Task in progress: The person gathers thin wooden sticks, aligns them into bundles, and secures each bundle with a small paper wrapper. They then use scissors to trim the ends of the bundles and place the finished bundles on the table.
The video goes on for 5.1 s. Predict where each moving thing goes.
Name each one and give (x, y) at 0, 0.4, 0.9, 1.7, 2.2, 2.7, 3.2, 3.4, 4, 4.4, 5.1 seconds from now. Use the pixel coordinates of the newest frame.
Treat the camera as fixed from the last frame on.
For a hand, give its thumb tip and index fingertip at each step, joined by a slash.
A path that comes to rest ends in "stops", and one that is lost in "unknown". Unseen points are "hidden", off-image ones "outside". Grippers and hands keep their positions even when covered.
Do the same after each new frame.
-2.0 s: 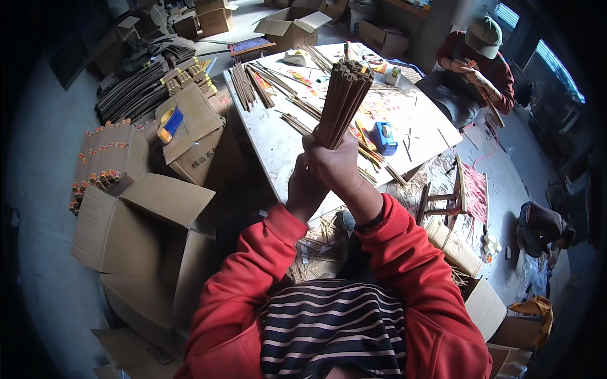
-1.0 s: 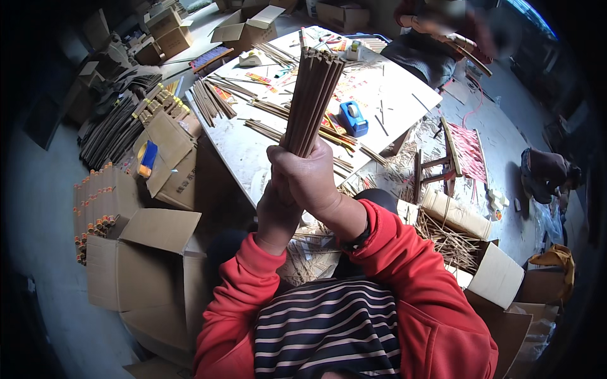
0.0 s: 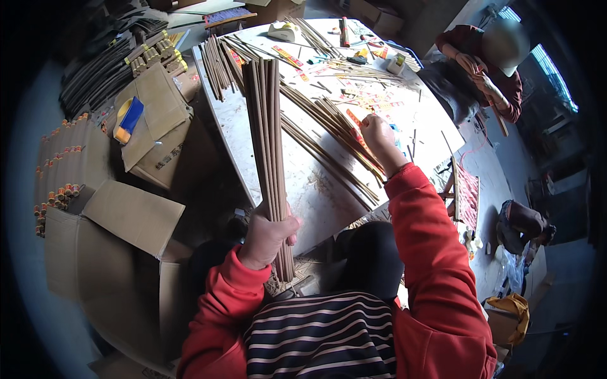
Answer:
bundle of thin brown sticks: (271, 171) (286, 172) (328, 214) (346, 255) (349, 266) (352, 264) (352, 262) (354, 261) (343, 254) (325, 249) (338, 250)
short red and yellow paper wrapper: (357, 120) (321, 205) (353, 258) (326, 285) (327, 295) (335, 295) (334, 299) (334, 299) (332, 287) (312, 289) (326, 289)
left hand: (299, 220)/(292, 219) (314, 224)/(306, 197) (322, 277)/(313, 264) (334, 307)/(338, 291) (331, 304)/(340, 300) (322, 296)/(340, 302) (318, 294)/(334, 300) (318, 295)/(334, 299) (311, 283)/(326, 292) (300, 284)/(315, 297) (317, 284)/(332, 294)
right hand: (359, 124)/(366, 126) (343, 211)/(343, 206) (362, 261)/(362, 257) (326, 297)/(334, 294) (334, 301)/(340, 301) (334, 302)/(346, 303) (337, 309)/(347, 309) (336, 311)/(347, 311) (331, 304)/(356, 277) (318, 306)/(323, 294) (331, 306)/(330, 295)

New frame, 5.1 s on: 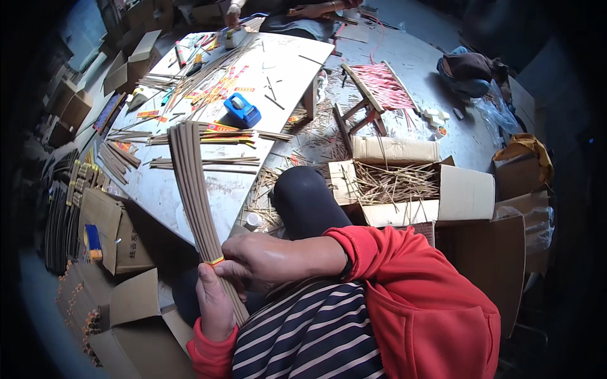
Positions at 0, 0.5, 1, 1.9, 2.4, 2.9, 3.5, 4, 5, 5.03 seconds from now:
bundle of thin brown sticks: (203, 227) (239, 230) (256, 228) (231, 206) (236, 204) (232, 206) (224, 204) (203, 207) (176, 179) (173, 176)
short red and yellow paper wrapper: (216, 262) (241, 263) (253, 267) (219, 247) (223, 244) (230, 250) (228, 243) (208, 244) (187, 207) (185, 205)
left hand: (197, 261)/(235, 263) (228, 267)/(211, 235) (228, 271)/(237, 236) (215, 246)/(238, 244) (223, 247)/(218, 226) (245, 252)/(209, 226) (234, 250)/(206, 221) (229, 252)/(193, 219) (180, 206)/(197, 205) (178, 204)/(195, 203)
right hand: (219, 273)/(236, 265) (247, 272)/(232, 268) (270, 284)/(238, 266) (224, 245)/(225, 241) (226, 239)/(228, 237) (220, 239)/(220, 229) (214, 241)/(217, 224) (210, 247)/(193, 222) (213, 131)/(218, 131) (228, 119)/(232, 119)

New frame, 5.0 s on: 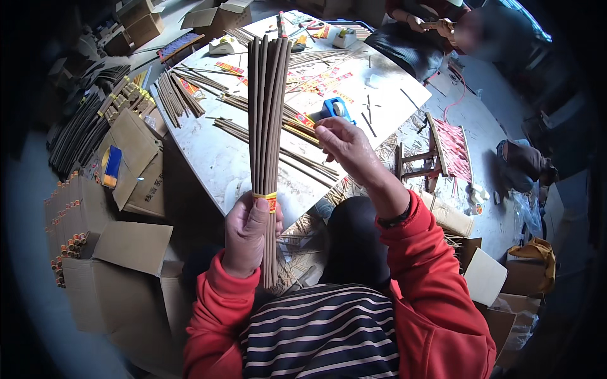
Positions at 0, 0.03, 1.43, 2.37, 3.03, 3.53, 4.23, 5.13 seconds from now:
bundle of thin brown sticks: (265, 166) (262, 161) (252, 157) (252, 160) (255, 162) (248, 162) (253, 164) (253, 165)
short red and yellow paper wrapper: (266, 202) (263, 198) (253, 187) (251, 182) stops
left hand: (262, 199)/(274, 202) (260, 195)/(272, 198) (247, 184)/(265, 186) (248, 185)/(262, 186) stops
right hand: (316, 131)/(315, 130) (329, 124)/(329, 124) (358, 129)/(358, 132) (263, 192)/(265, 188) (265, 192)/(268, 186) (279, 191)/(283, 187) (262, 194)/(265, 190) (260, 190)/(273, 180)

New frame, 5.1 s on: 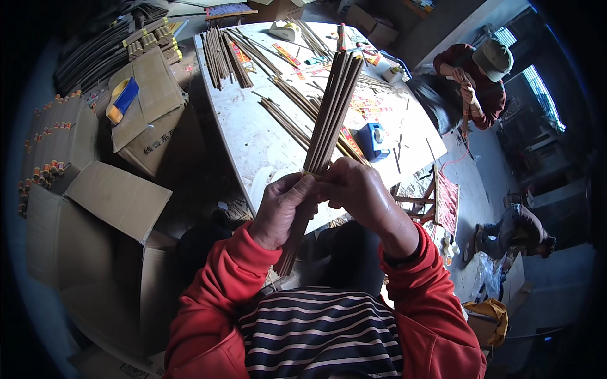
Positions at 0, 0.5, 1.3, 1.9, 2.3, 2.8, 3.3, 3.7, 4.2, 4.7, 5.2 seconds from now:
bundle of thin brown sticks: (317, 161) (321, 164) (322, 167) (328, 169) (318, 164) (289, 164) (307, 164) (316, 225) (358, 206) (329, 183) (355, 248)
short red and yellow paper wrapper: (309, 176) (317, 187) (319, 182) (324, 186) (313, 190) hidden hidden hidden hidden hidden hidden
left hand: (308, 177)/(318, 180) (307, 179)/(323, 188) (310, 178)/(325, 187) (304, 179)/(329, 188) (296, 174)/(328, 186) (331, 203)/(318, 182) (369, 163)/(356, 132) (339, 117)/(325, 80) (487, 198)/(493, 91) (418, 158)/(399, 60) (453, 228)/(438, 84)
right hand: (317, 188)/(329, 183) (318, 190)/(326, 165) (317, 188)/(314, 164) (309, 187)/(316, 167) (329, 187)/(305, 172) (293, 234)/(288, 175) (270, 197)/(280, 158) (289, 259)/(292, 239) (294, 238)/(287, 194) (281, 201)/(276, 166) (300, 259)/(303, 233)

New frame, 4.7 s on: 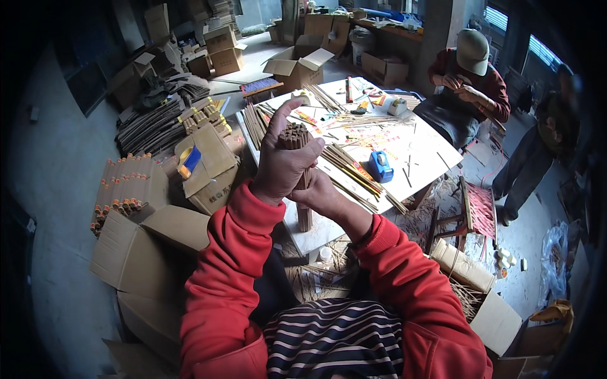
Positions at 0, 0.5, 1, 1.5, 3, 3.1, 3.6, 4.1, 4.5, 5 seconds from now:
bundle of thin brown sticks: (300, 175) (304, 197) (300, 181) (286, 177) (296, 174) (295, 176) (288, 227) (316, 202) (283, 192) (281, 193)
short red and yellow paper wrapper: hidden hidden hidden hidden hidden hidden (268, 274) (304, 239) (298, 211) (289, 213)
left hand: (322, 142)/(302, 103) (310, 154)/(305, 105) (316, 152)/(303, 100) (310, 159)/(284, 135) (313, 154)/(308, 156) (314, 157)/(308, 159) (327, 221)/(314, 215) (341, 196)/(335, 193) (296, 186)/(287, 176) (295, 187)/(287, 185)
right hand: (285, 196)/(282, 179) (287, 218)/(290, 206) (283, 202)/(283, 185) (277, 196)/(284, 169) (277, 189)/(281, 164) (276, 196)/(279, 170) (307, 240)/(297, 218) (365, 152)/(352, 149) (361, 172)/(365, 172) (359, 158)/(359, 157)

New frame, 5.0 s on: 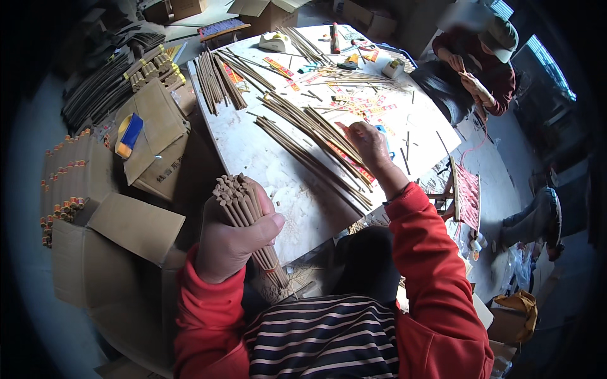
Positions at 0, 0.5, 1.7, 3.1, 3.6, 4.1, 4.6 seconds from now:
bundle of thin brown sticks: (254, 232) (283, 252) (307, 319) (308, 322) (309, 322) (311, 320) (303, 322)
short red and yellow paper wrapper: (272, 269) hidden (287, 361) (290, 362) (292, 361) (290, 357) (282, 354)
long red and yellow paper wrapper: (347, 131) (372, 192) (410, 293) (390, 233) (392, 253) (372, 272) (353, 270)
left hand: (278, 220)/(264, 216) (339, 234)/(327, 219) (349, 297)/(343, 288) (357, 305)/(354, 272) (354, 299)/(348, 291) (356, 298)/(354, 281) (352, 290)/(359, 274)
right hand: (350, 134)/(351, 132) (384, 192)/(378, 184) (406, 242)/(403, 259) (422, 204)/(414, 199) (411, 220)/(426, 194) (372, 279)/(374, 269) (368, 278)/(364, 272)

